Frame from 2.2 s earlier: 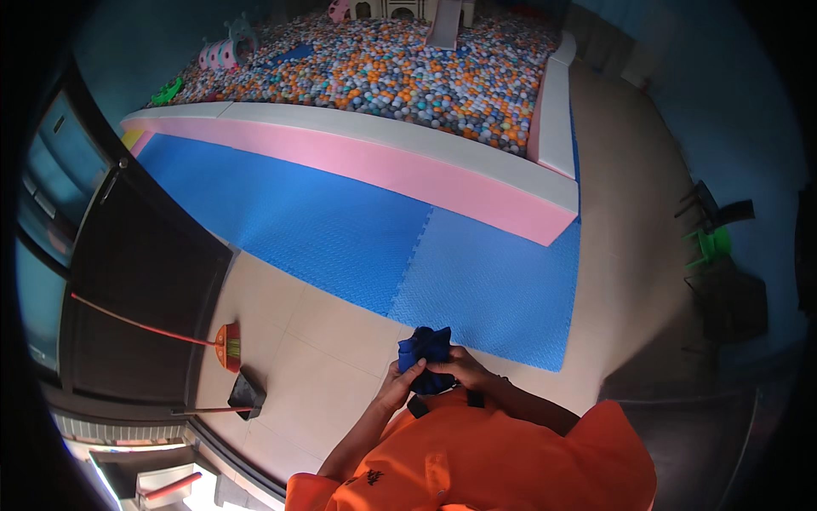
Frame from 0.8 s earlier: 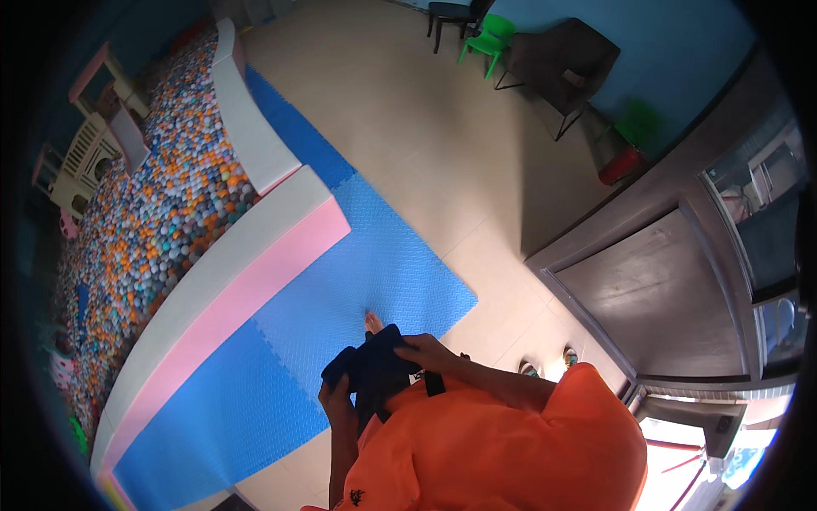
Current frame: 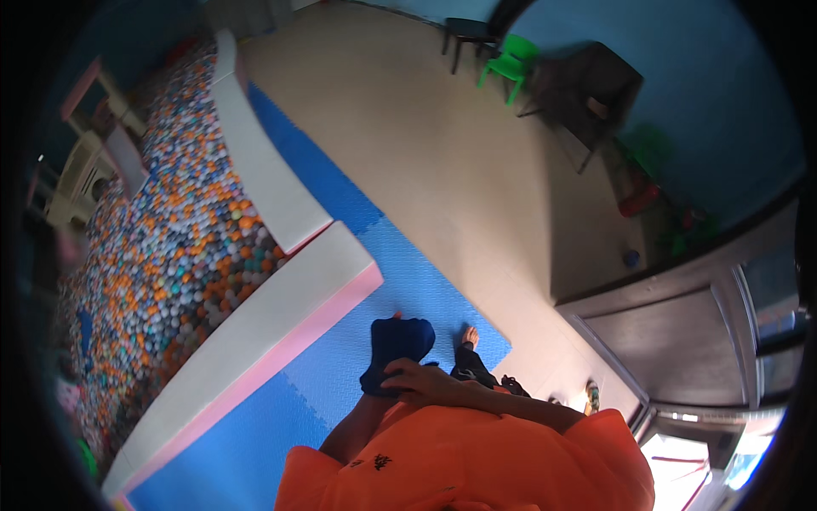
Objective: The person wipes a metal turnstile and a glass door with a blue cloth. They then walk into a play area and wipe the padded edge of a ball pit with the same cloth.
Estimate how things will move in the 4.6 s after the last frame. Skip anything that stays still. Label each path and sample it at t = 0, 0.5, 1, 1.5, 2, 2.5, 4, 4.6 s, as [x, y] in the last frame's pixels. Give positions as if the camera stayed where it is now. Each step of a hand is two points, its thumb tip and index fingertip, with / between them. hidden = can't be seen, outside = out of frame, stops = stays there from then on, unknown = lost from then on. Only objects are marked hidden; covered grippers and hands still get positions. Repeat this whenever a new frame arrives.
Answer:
blue cloth: [398, 349] [387, 318] [410, 307] [443, 296] [487, 285] [495, 242] [450, 134] [418, 175]
left hand: [408, 334]/[408, 333] [412, 297]/[407, 299] [395, 296]/[391, 283] [438, 279]/[439, 270] [470, 264]/[474, 266] [458, 248]/[457, 247] [433, 186]/[418, 174] [414, 249]/[413, 251]
right hand: [400, 393]/[384, 381] [412, 341]/[405, 325] [434, 339]/[429, 322] [466, 289]/[452, 288] [507, 254]/[497, 257] [532, 210]/[511, 206] [446, 108]/[438, 108] [423, 117]/[418, 120]

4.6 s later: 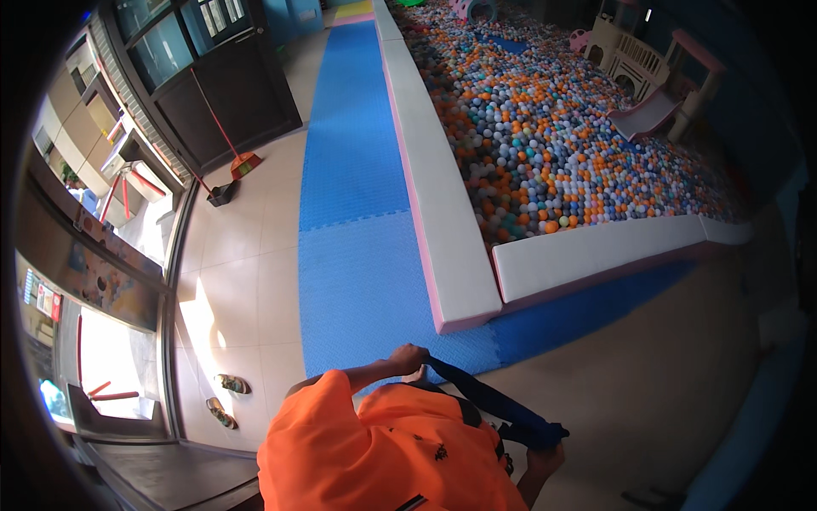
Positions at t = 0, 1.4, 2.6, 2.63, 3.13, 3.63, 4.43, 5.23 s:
blue cloth: [495, 401] [484, 269] [470, 290] [471, 290] [471, 288] [478, 239] [477, 280] [465, 287]
left hand: [425, 361]/[425, 360] [407, 320]/[411, 316] [430, 299]/[426, 285] [430, 299]/[427, 287] [425, 293]/[426, 288] [407, 259]/[409, 254] [431, 303]/[437, 307] [458, 297]/[435, 285]
right hand: [559, 436]/[557, 428] [552, 253]/[548, 252] [497, 264]/[497, 258] [499, 263]/[499, 259] [490, 268]/[495, 260] [556, 222]/[556, 218] [531, 268]/[525, 264] [472, 289]/[474, 270]

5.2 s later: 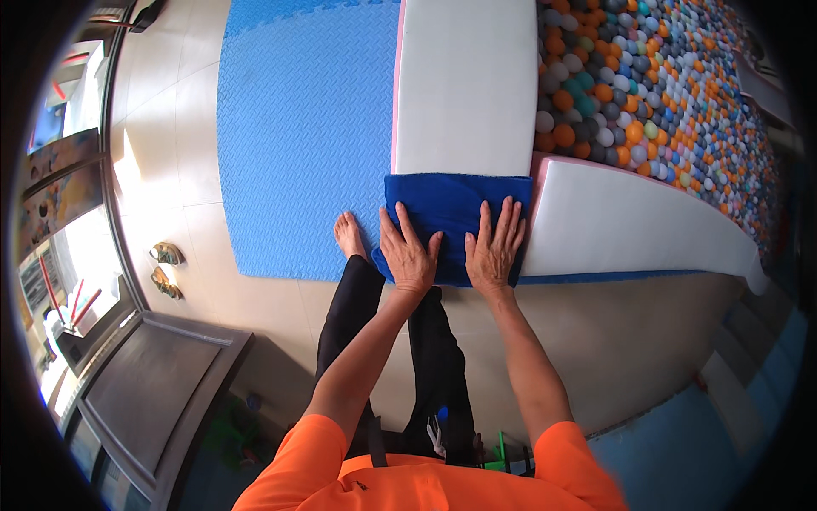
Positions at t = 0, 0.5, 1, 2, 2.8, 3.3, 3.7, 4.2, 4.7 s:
blue cloth: [456, 225] [461, 101] [460, 6] outside hidden hidden hidden hidden hidden
left hand: [437, 232]/[398, 204] [451, 100]/[415, 60] [456, 1]/outside outside unknown
right hand: [469, 233]/[488, 200] [475, 107]/[505, 76] outside unknown

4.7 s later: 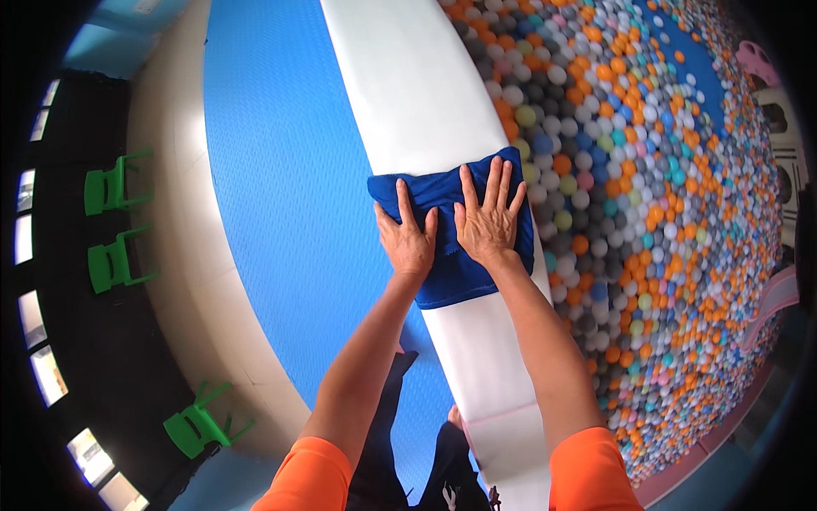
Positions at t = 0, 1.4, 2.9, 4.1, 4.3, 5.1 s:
blue cloth: [451, 231] outside outside outside outside hidden
left hand: [434, 211]/[400, 183] outside outside outside outside unknown

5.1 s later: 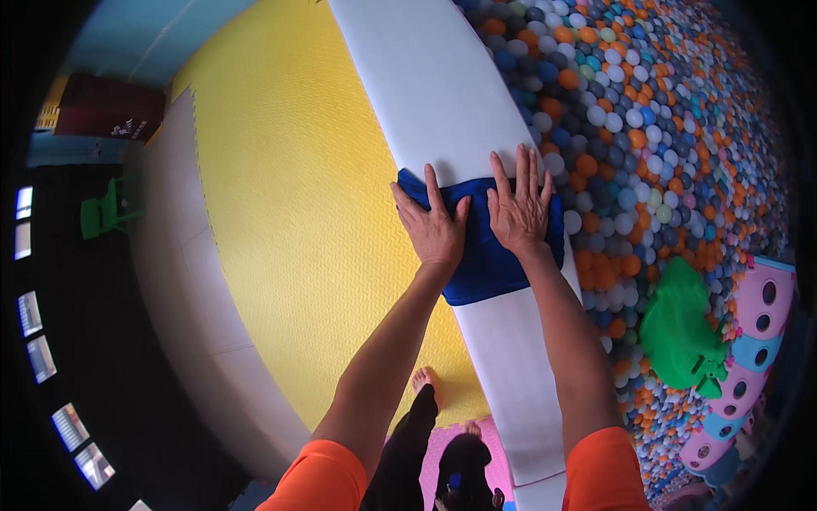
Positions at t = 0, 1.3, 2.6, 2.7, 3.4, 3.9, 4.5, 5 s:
blue cloth: [481, 238] outside outside outside outside [220, 41] outside [177, 7]
left hand: [464, 199]/[426, 167] outside outside outside [344, 13]/[358, 6] [219, 32]/[233, 33] outside outside/[182, 5]
right hand: [492, 191]/[494, 153] outside outside outside [304, 34]/[320, 23] [212, 73]/[228, 72] outside [167, 22]/[165, 28]

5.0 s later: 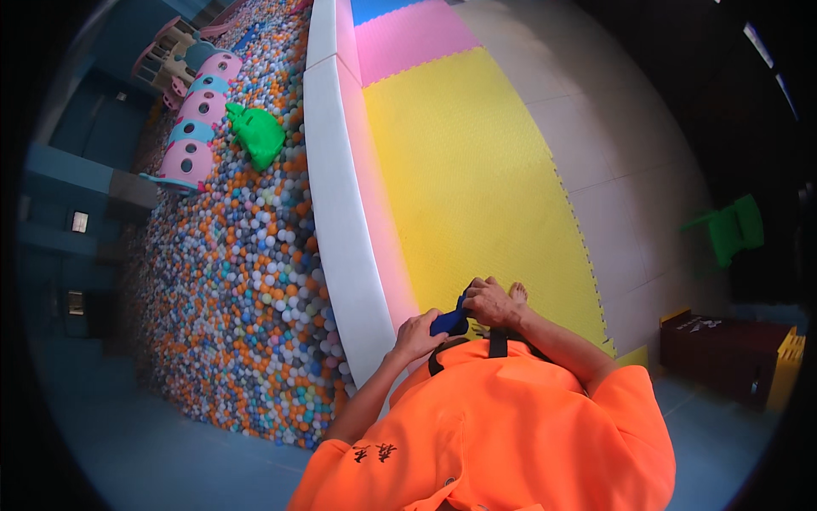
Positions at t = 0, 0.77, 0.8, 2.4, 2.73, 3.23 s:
blue cloth: [449, 321] [477, 304] [476, 303] [658, 204] stops
left hand: [447, 335]/[441, 315] [475, 313]/[468, 301] [475, 310]/[469, 298] [563, 126]/[562, 128] [584, 103]/[584, 107] [595, 87]/[593, 91]
right hand: [468, 315]/[472, 309] [500, 296]/[495, 292] [500, 294]/[494, 290] [660, 208]/[660, 216] [654, 248]/[653, 258] [673, 205]/[671, 213]

